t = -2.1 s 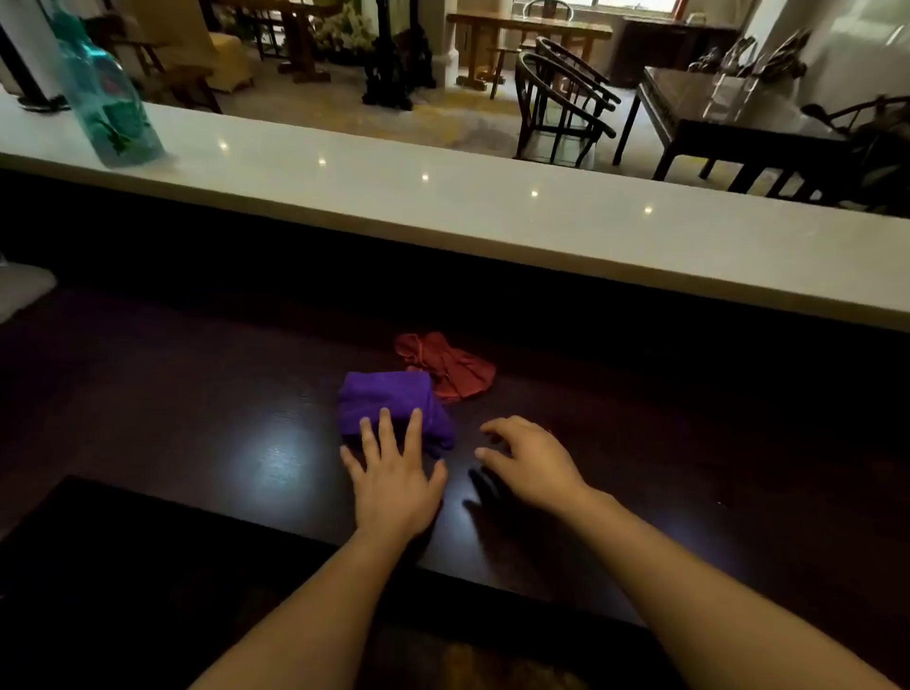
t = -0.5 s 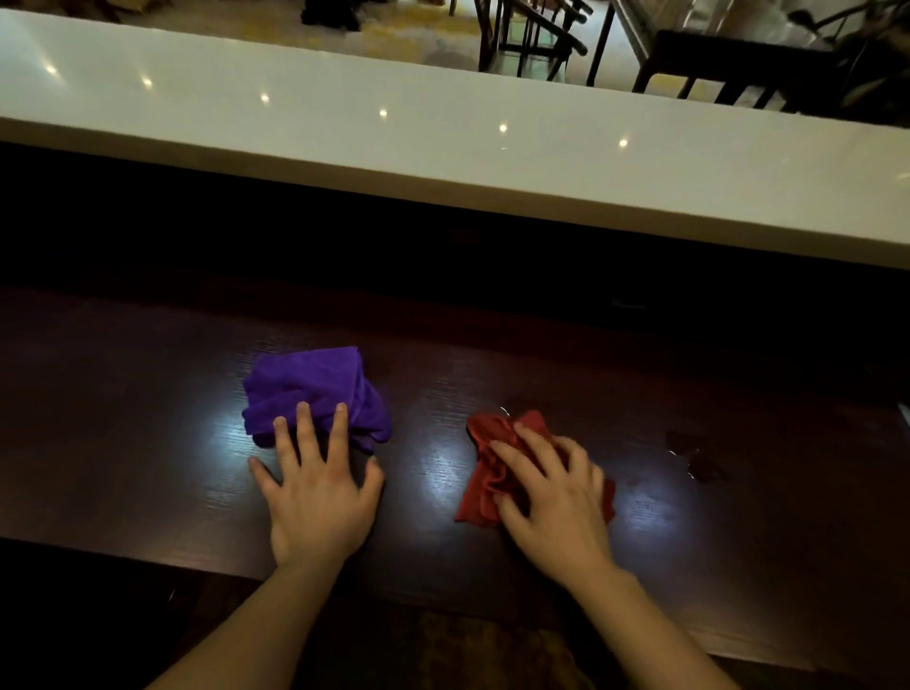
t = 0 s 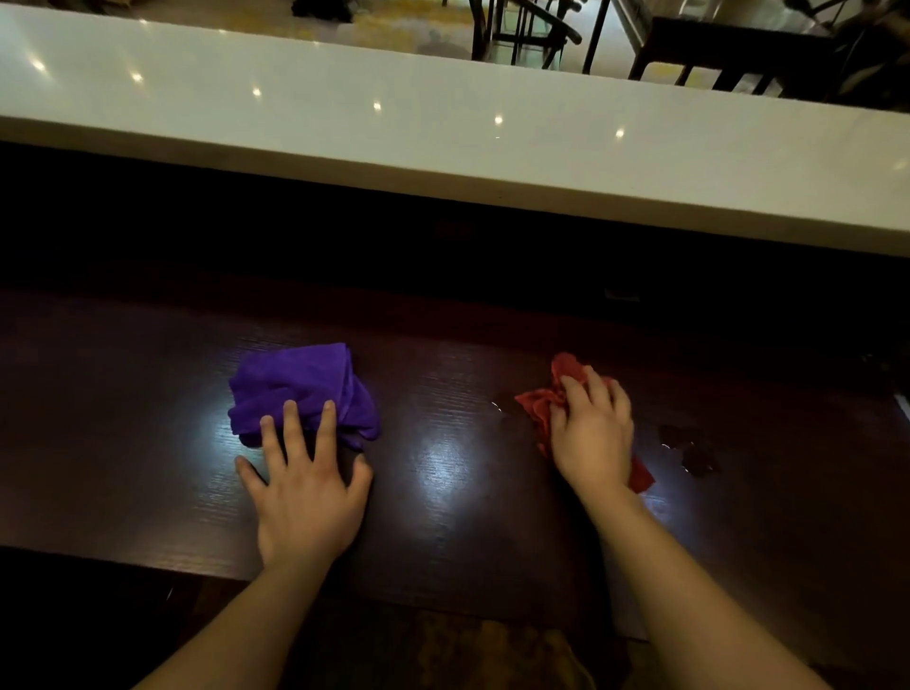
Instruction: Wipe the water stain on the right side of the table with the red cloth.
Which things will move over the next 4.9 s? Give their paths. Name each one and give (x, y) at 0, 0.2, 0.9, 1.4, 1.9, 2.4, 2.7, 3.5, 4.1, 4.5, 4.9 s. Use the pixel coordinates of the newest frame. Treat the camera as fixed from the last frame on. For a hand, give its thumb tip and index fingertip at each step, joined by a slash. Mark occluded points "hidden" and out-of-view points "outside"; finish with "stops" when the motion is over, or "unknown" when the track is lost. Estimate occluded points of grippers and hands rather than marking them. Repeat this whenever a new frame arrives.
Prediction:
red cloth: (569, 420) (538, 462) (568, 464) (507, 393) (555, 406) (507, 446) (495, 439) (454, 492) (453, 512) (560, 496) (641, 508)
left hand: (361, 457)/(323, 404) (362, 459)/(324, 405) (360, 459)/(324, 406) (358, 458)/(322, 406) (356, 456)/(322, 405) (356, 456)/(322, 405) (358, 456)/(322, 405) (357, 457)/(323, 406) (356, 459)/(325, 408) (366, 468)/(356, 423) (511, 463)/(490, 415)
right hand: (558, 411)/(565, 381) (523, 471)/(518, 436) (565, 485)/(558, 438) (510, 403)/(492, 374) (544, 410)/(542, 376) (515, 464)/(496, 431) (468, 459)/(462, 419) (456, 522)/(430, 486) (449, 540)/(429, 500) (536, 517)/(531, 468) (634, 527)/(625, 478)

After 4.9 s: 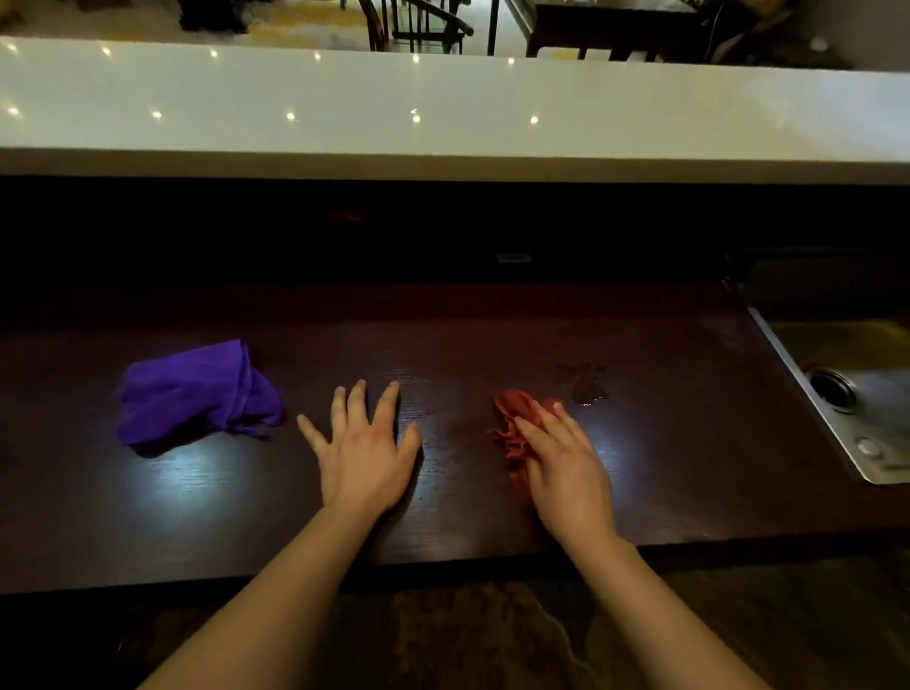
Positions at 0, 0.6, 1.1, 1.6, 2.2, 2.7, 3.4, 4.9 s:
red cloth: (529, 438) (562, 449) (556, 415) (548, 371) (560, 410) (576, 406) (539, 391) (376, 444)
left hand: (412, 423)/(391, 383) (411, 424)/(385, 392) (409, 423)/(384, 393) (409, 422)/(385, 392) (407, 425)/(384, 396) (406, 423)/(385, 395) (403, 424)/(384, 396) (296, 471)/(293, 432)
right hand: (531, 459)/(518, 417) (570, 475)/(553, 433) (556, 441)/(542, 403) (545, 382)/(533, 348) (584, 375)/(577, 363) (535, 411)/(531, 378) (513, 392)/(506, 361) (335, 444)/(333, 409)

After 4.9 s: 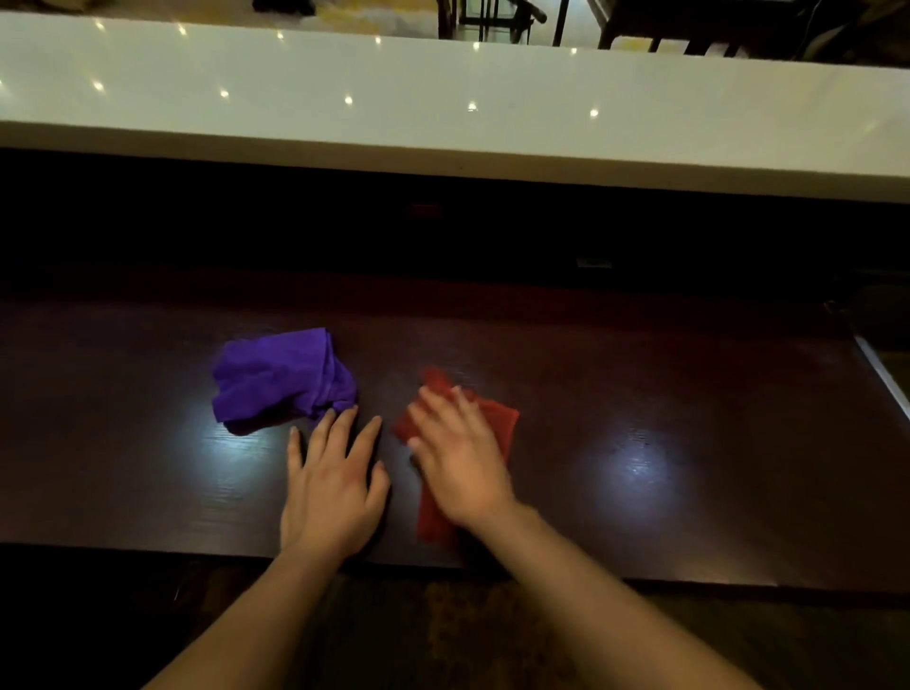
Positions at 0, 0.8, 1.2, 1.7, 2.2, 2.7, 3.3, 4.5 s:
red cloth: (455, 444) (461, 398) (608, 419) (496, 439) (504, 371) (666, 425) (593, 440) (413, 369)
left hand: (379, 464)/(373, 423) (376, 464)/(370, 423) (381, 461)/(372, 419) (395, 461)/(381, 412) (391, 463)/(379, 415) (385, 462)/(377, 421) (386, 461)/(378, 417) (274, 476)/(288, 442)
right hand: (416, 440)/(414, 405) (426, 396)/(425, 363) (580, 418)/(581, 382) (456, 440)/(457, 399) (465, 363)/(475, 331) (634, 419)/(642, 388) (567, 448)/(556, 410) (404, 385)/(398, 357)

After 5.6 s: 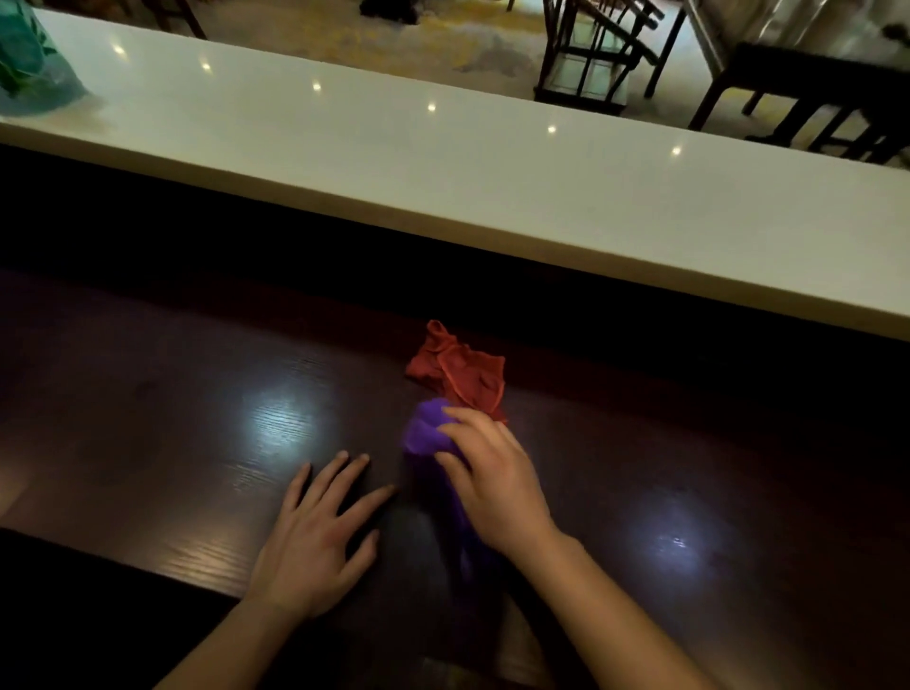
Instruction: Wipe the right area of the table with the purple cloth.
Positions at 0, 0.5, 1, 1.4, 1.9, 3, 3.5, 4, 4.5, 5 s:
purple cloth: (446, 447) (523, 520) (522, 448) (576, 478) (611, 498) (757, 482) (623, 524) (649, 510) (842, 480) (848, 533)
left hand: (373, 538)/(390, 491) (447, 512)/(432, 472) (444, 507)/(435, 468) (438, 505)/(429, 476) (451, 512)/(434, 468) (587, 542)/(586, 495) (586, 546)/(580, 497) (588, 545)/(583, 495) (624, 534)/(593, 482) (627, 534)/(606, 482)
right hand: (441, 455)/(440, 433) (506, 558)/(505, 503) (493, 471)/(496, 436) (566, 508)/(567, 470) (594, 534)/(599, 492) (744, 496)/(754, 465) (616, 556)/(611, 506) (646, 543)/(641, 498) (818, 482)/(829, 458) (848, 555)/(852, 521)

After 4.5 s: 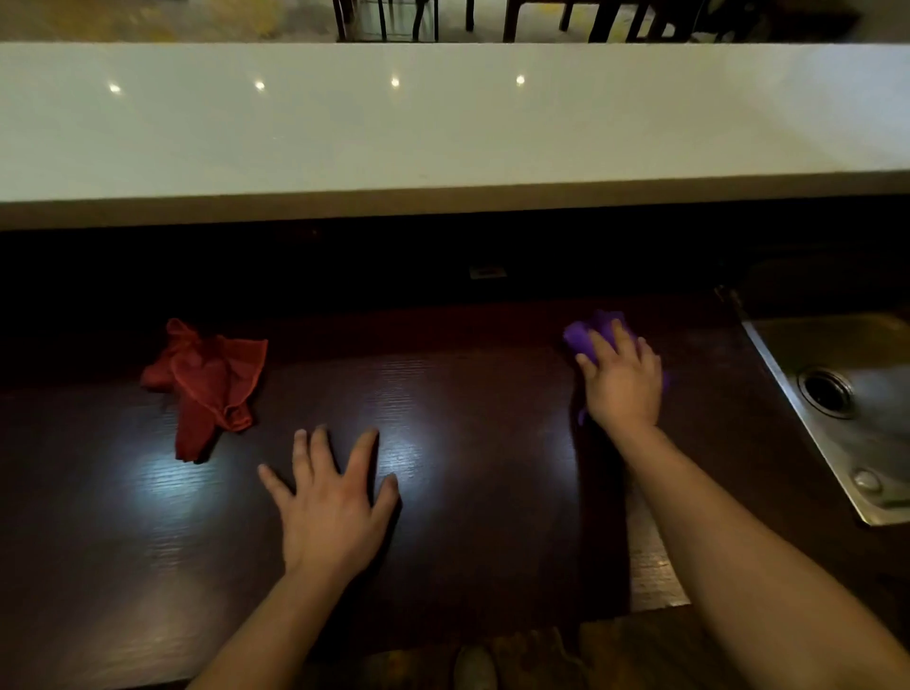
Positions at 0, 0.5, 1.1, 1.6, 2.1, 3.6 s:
purple cloth: (610, 353) (621, 396) (581, 471) (413, 414) (344, 377) (110, 440)
left hand: (389, 477)/(369, 434) (395, 475)/(381, 430) (393, 478)/(379, 432) (385, 482)/(373, 445) (183, 549)/(182, 496) (141, 551)/(118, 516)
right hand: (581, 361)/(591, 336) (610, 418)/(614, 387) (566, 505)/(558, 463) (396, 458)/(389, 415) (318, 410)/(320, 377) (105, 470)/(99, 448)

